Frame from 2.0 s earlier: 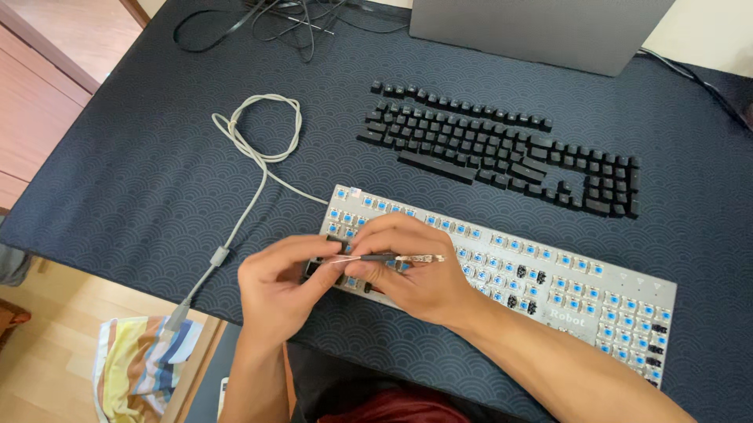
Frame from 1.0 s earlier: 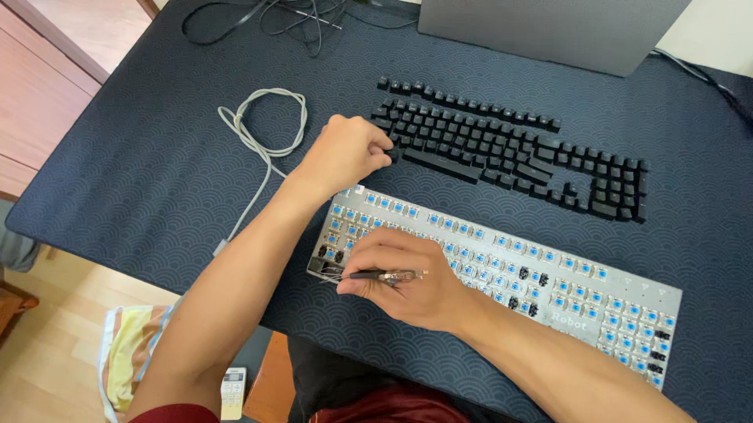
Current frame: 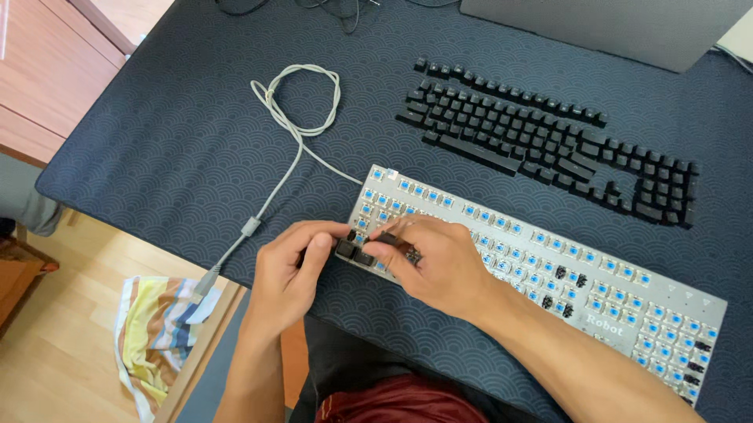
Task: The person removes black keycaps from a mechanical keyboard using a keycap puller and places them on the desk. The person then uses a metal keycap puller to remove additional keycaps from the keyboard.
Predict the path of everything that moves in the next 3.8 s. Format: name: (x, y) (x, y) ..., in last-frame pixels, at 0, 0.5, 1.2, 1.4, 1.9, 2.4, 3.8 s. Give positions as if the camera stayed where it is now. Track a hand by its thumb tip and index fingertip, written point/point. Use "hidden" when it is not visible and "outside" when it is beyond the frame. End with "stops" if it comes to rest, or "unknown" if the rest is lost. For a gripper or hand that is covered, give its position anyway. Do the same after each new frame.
metal wire keycap puller: (394, 243) (343, 249) (382, 254) (402, 253) (407, 255) (398, 265) (359, 237)
black keycap: (364, 257) (358, 257) (351, 256) (360, 238) (365, 163) (412, 137) (416, 131)
left hand: (322, 231)/(349, 227) (364, 265)/(360, 226) (367, 268)/(348, 219) (366, 253)/(355, 236) (363, 172)/(360, 151) (406, 140)/(412, 133) (332, 277)/(331, 215)
right hand: (369, 242)/(394, 259) (363, 255)/(355, 262) (368, 256)/(361, 250) (375, 256)/(372, 250) (379, 255)/(380, 254) (369, 269)/(370, 268) (336, 243)/(355, 254)

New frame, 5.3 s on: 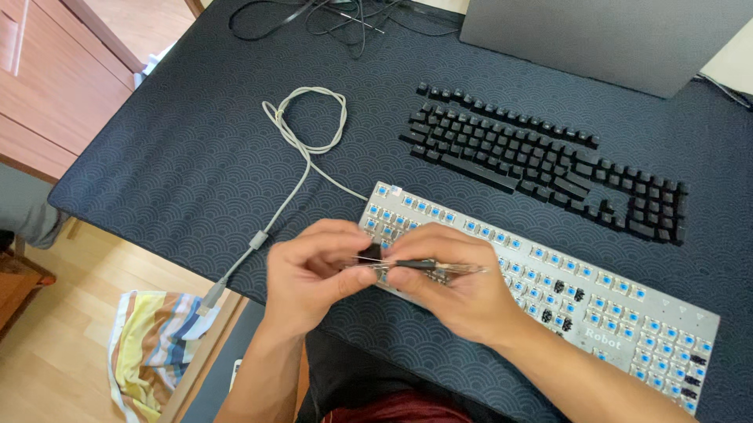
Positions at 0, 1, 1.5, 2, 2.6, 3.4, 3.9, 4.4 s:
metal wire keycap puller: (418, 264) (713, 253) (749, 252) hidden hidden outside stops
black keycap: (371, 251) (390, 146) (406, 148) stops
black keycap: (593, 141) (593, 141) (593, 141) (593, 141) (607, 137) (683, 270) (668, 293) (655, 290)
left hand: (366, 275)/(362, 242) (395, 155)/(392, 143) (401, 153)/(398, 141) (404, 153)/(400, 138) (362, 99)/(379, 85) (577, 276)/(591, 242) (600, 292)/(605, 264) (593, 289)/(602, 262)

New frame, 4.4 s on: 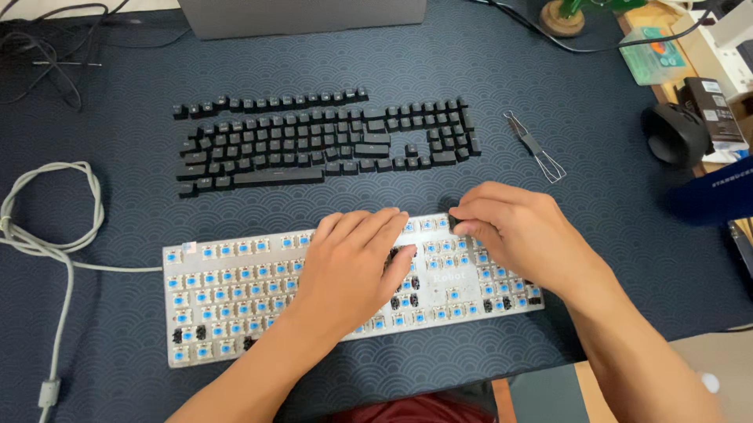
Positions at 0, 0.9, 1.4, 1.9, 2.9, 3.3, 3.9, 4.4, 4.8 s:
black keycap: (362, 94) (363, 94) (453, 218) (445, 223) stops
black keycap: (349, 95) (349, 95) (349, 95) (349, 95) (356, 94) (353, 91) (436, 222) (431, 224) (427, 226)
left hand: (410, 247)/(406, 218) (404, 251)/(401, 222) (408, 250)/(404, 219) (410, 250)/(406, 220) (406, 253)/(401, 220) (404, 253)/(400, 220) (407, 253)/(411, 220) (401, 250)/(423, 233) (408, 253)/(417, 227)
right hand: (457, 227)/(455, 214) (366, 95)/(365, 84) (458, 225)/(452, 206) (458, 233)/(448, 217) (363, 93)/(363, 89) (357, 95)/(357, 86) (443, 231)/(436, 210) (450, 231)/(432, 220) (429, 220)/(430, 220)

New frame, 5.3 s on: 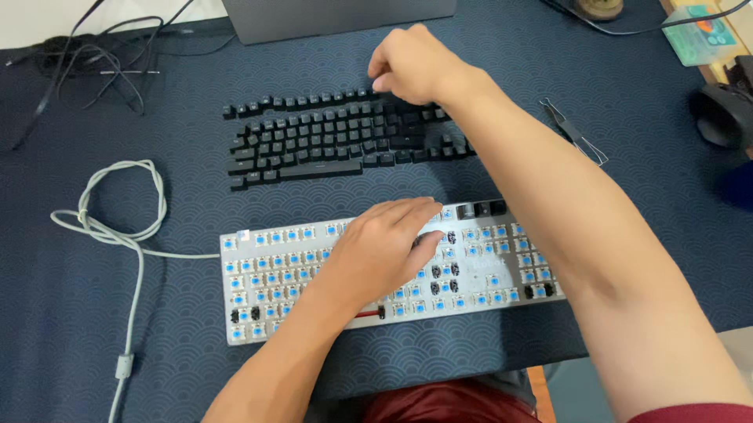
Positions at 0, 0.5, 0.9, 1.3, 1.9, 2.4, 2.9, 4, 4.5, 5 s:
black keycap: (376, 90) (418, 148) (459, 205) (443, 210) stops
black keycap: (362, 94) (362, 94) (362, 94) (362, 94) (362, 94) (362, 93) hidden (439, 216) (430, 216) (427, 215)
left hand: (435, 236)/(438, 208) (421, 222)/(416, 190) (413, 229)/(465, 210) (420, 227)/(448, 220) (379, 205)/(378, 217) (380, 206)/(376, 218) (401, 206)/(395, 215) (426, 217)/(410, 216) (425, 215)/(410, 213) (406, 211)/(406, 215)
right hand: (378, 87)/(375, 77) (410, 110)/(410, 107) (464, 207)/(454, 206) (447, 214)/(454, 218) (437, 160)/(435, 161) (364, 98)/(363, 79) (422, 144)/(421, 136) (437, 219)/(431, 219) (376, 83)/(369, 67) (352, 87)/(368, 89)

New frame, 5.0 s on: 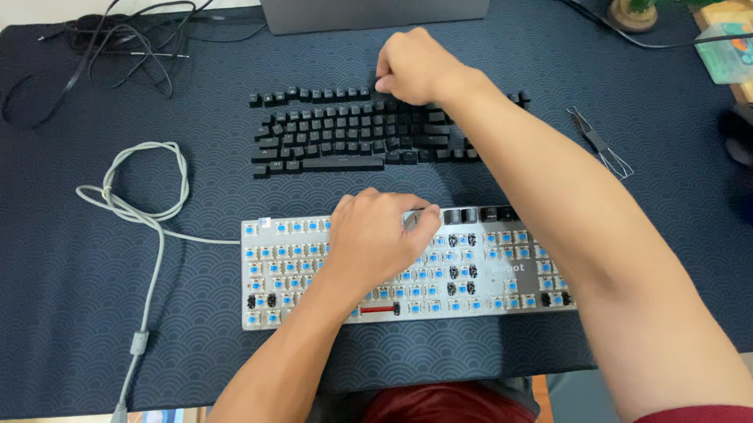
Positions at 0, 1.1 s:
black keycap: (376, 89) (445, 218)
right hand: (381, 86)/(397, 89) (443, 221)/(444, 220)

